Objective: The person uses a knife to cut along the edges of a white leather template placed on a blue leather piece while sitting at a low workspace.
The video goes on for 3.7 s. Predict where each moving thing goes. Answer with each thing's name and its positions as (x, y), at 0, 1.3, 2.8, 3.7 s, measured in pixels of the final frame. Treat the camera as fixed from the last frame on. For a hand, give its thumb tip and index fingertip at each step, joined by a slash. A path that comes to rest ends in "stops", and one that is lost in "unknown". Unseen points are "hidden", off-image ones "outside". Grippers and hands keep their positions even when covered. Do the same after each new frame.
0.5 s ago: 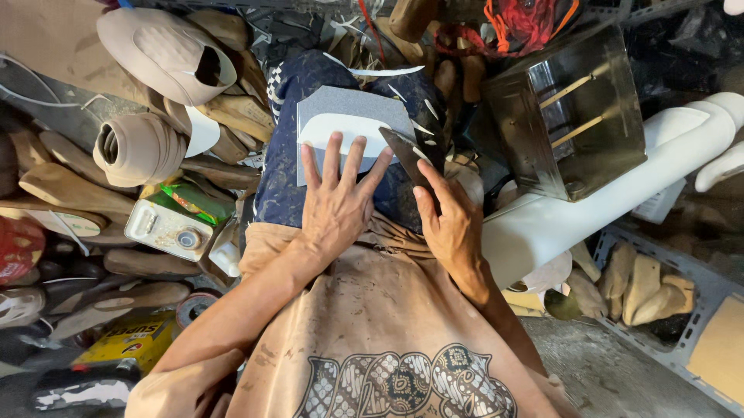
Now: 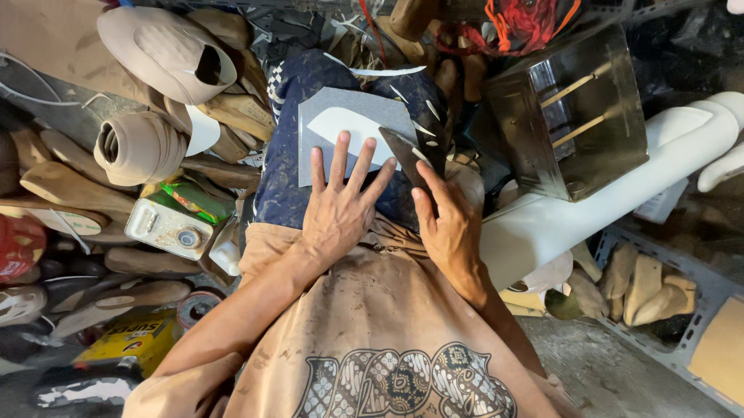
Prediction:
dark-bladed knife: (406, 157) (388, 144) (410, 62) (375, 140)
left hand: (369, 196)/(395, 161) (363, 187)/(388, 155) (363, 187)/(384, 144) (366, 187)/(379, 165)
right hand: (417, 189)/(417, 160) (407, 174)/(402, 150) (432, 110)/(431, 83) (394, 173)/(389, 148)

